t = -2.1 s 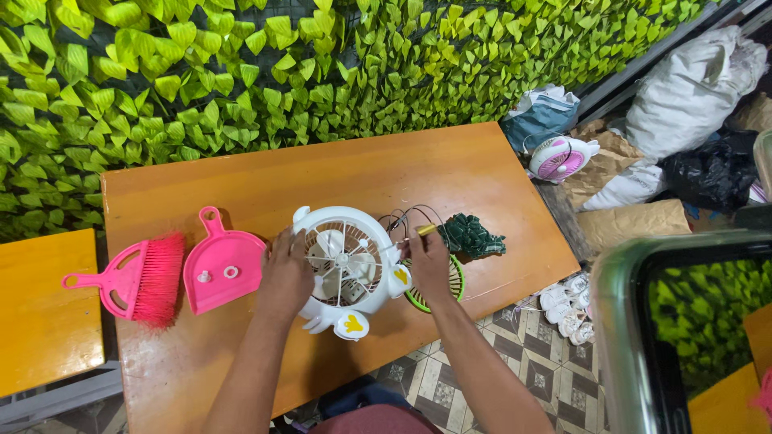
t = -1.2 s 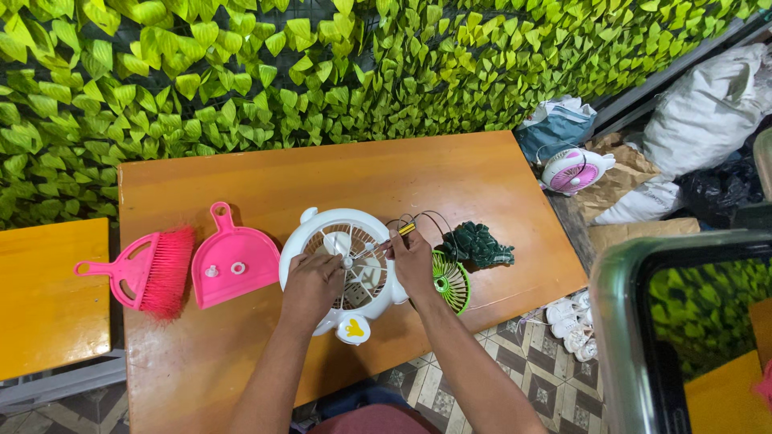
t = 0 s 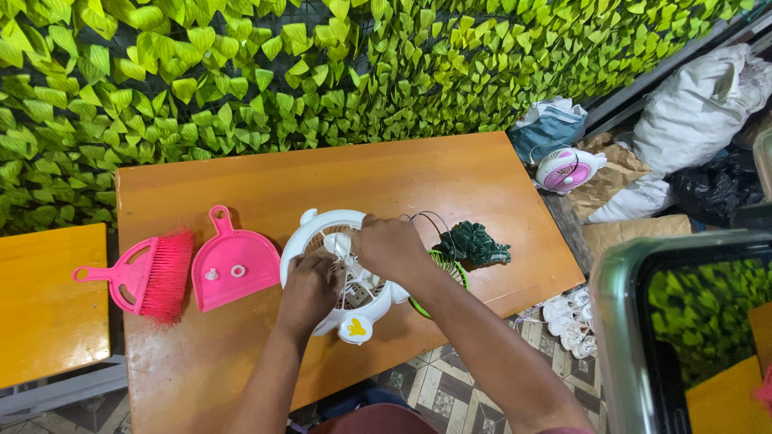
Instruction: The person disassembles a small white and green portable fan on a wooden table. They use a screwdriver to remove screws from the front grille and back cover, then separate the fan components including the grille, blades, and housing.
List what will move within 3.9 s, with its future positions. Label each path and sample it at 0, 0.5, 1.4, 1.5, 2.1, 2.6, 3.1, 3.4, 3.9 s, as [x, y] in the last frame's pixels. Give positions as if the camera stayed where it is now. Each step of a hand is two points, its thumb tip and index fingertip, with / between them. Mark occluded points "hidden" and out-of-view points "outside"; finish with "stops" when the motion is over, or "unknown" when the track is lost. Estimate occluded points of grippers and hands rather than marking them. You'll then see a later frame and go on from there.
left hand: [340, 273]/[336, 263] [288, 279]/[285, 283] [293, 281]/[297, 288] [293, 280]/[297, 288] [291, 280]/[294, 290] [290, 279]/[289, 287] [295, 283]/[294, 297] stops
right hand: [352, 238]/[374, 236] [364, 241]/[374, 233] [360, 253]/[364, 238] [360, 250]/[368, 238] [369, 248]/[372, 237] [362, 249]/[367, 237] [372, 252]/[380, 247] [366, 259]/[375, 252] [363, 257]/[372, 249]

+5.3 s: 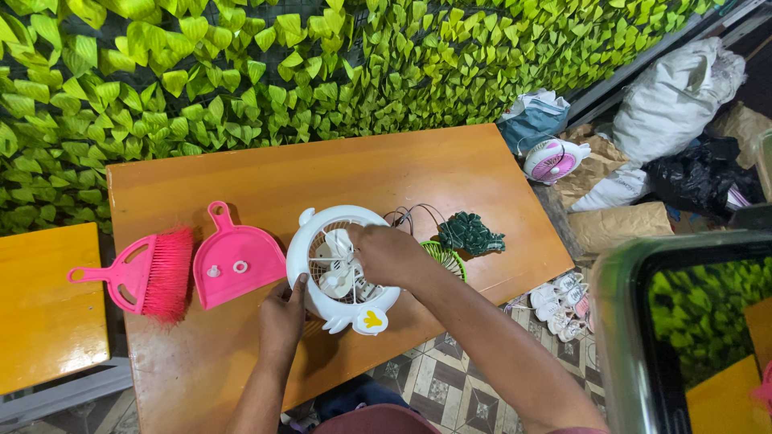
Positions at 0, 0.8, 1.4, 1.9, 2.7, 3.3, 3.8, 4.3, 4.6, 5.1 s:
yellow and black screwdriver: hidden hidden hidden [370, 243] [430, 254] [427, 257] [398, 269] [281, 328] [278, 334] [307, 342]
small white plastic nut: hidden hidden hidden hidden hidden hidden [297, 255] [233, 279] [224, 285] [223, 284]
left hand: [304, 276]/[303, 288] [309, 274]/[286, 253] [348, 263]/[347, 258] [339, 267]/[341, 246] [359, 265]/[354, 256] [357, 258]/[352, 251] [296, 266]/[293, 255] [234, 282]/[228, 279] [225, 288]/[217, 286] [223, 288]/[217, 283]
right hand: [357, 253]/[358, 238] [356, 252]/[362, 240] [351, 249]/[363, 237] [362, 244]/[369, 237] [413, 254]/[423, 256] [410, 258]/[420, 258] [385, 269]/[384, 269] [271, 334]/[279, 328] [270, 342]/[283, 339] [296, 349]/[302, 341]

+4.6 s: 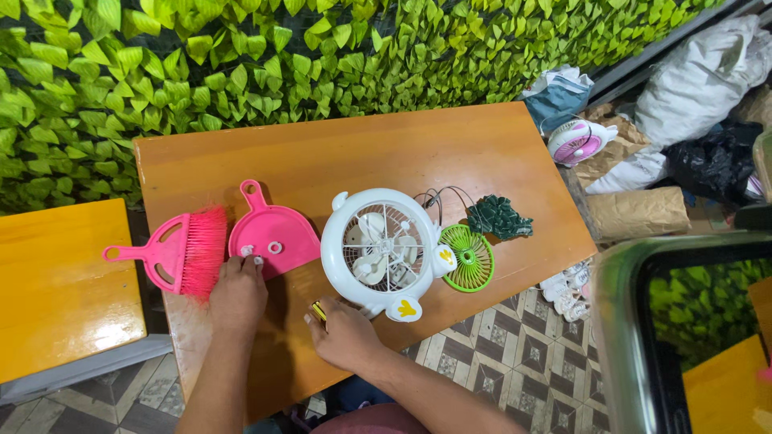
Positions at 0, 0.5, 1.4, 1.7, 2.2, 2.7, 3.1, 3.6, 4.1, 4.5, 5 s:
white duck-shaped portable fan: [381, 250] [381, 250] [381, 250] [381, 250] [380, 245] [374, 258] [375, 272] [379, 276] [374, 279] [374, 274] [377, 227]
yellow and black screwdriver: [320, 312] [353, 319] [434, 330] [473, 318] [462, 299] [462, 288] [463, 280] [463, 269] [476, 271] [487, 272] [487, 272]
small white plastic nut: [258, 262] [257, 261] [258, 246] [260, 244] [244, 241] stops
left hand: [260, 264]/[251, 262] [258, 264]/[251, 259] [255, 253]/[246, 248] [259, 251]/[246, 240] [349, 267]/[331, 256] [361, 287]/[341, 286] [374, 312]/[355, 310] [387, 321]/[371, 320] [389, 325]/[371, 323] [356, 295]/[314, 295] [359, 259]/[325, 238]
right hand: [309, 319]/[320, 316] [335, 327]/[340, 319] [406, 334]/[406, 325] [451, 317]/[448, 314] [449, 307]/[453, 290] [443, 287]/[445, 267] [447, 279]/[447, 254] [454, 262]/[452, 252] [439, 263]/[429, 254] [442, 255]/[429, 244] [458, 234]/[455, 196]

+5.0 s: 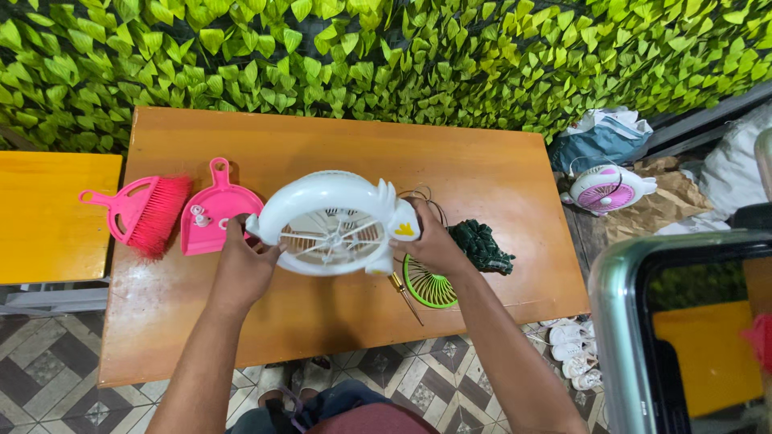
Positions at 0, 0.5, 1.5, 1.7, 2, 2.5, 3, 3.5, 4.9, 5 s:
white duck-shaped portable fan: [328, 224] [328, 253] [323, 272] [324, 269] [324, 270] [326, 265] [327, 266] [340, 239] [335, 249] [335, 249]
left hand: [283, 245]/[257, 219] [275, 267]/[260, 247] [282, 295]/[263, 263] [278, 291]/[266, 262] [279, 296]/[264, 263] [282, 308]/[259, 279] [275, 268]/[265, 256] [279, 259]/[278, 235] [270, 273]/[273, 244] [271, 274]/[273, 244]
right hand: [389, 243]/[398, 207] [386, 287]/[385, 258] [382, 305]/[375, 285] [380, 308]/[373, 285] [379, 311]/[374, 286] [406, 298]/[411, 284] [387, 276]/[383, 266] [395, 262]/[395, 239] [397, 263]/[387, 254] [398, 264]/[388, 255]

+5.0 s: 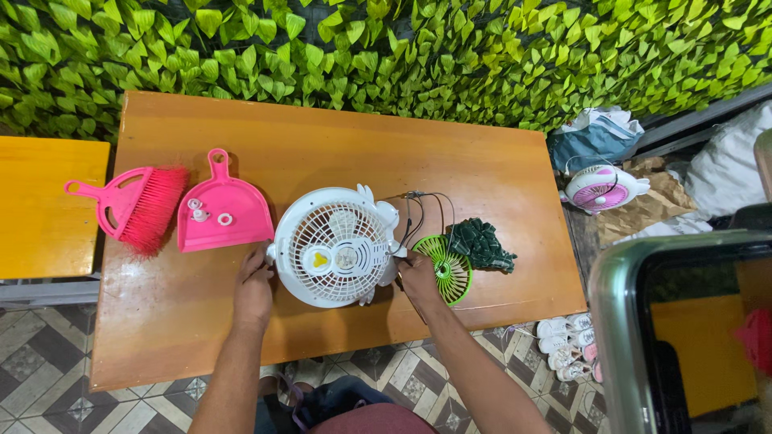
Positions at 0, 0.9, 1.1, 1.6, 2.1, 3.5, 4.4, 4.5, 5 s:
yellow and black screwdriver: [404, 293] hidden hidden hidden [405, 291] [422, 269] [399, 265] [399, 265] hidden
left hand: [269, 273]/[271, 241] [268, 270]/[270, 251] [267, 269]/[270, 249] [272, 268]/[273, 250] [262, 269]/[260, 251] [294, 280]/[288, 287] [295, 280]/[292, 292] [294, 280]/[292, 293] [262, 280]/[248, 268]
right hand: [398, 262]/[388, 253] [396, 274]/[395, 253] [399, 276]/[394, 254] [393, 264]/[388, 257] [404, 294]/[411, 288] [416, 272]/[420, 268] [405, 269]/[413, 257] stops

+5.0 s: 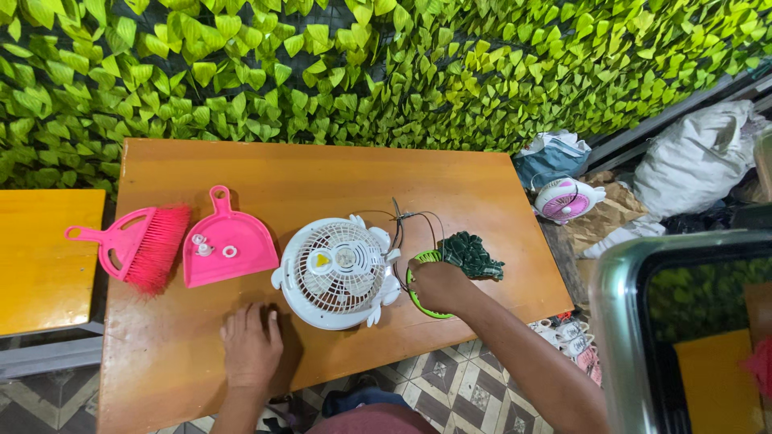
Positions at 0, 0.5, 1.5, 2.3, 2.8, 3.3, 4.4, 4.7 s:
left hand: [274, 316]/[259, 306] [291, 309]/[278, 282] [307, 313]/[288, 284] stops

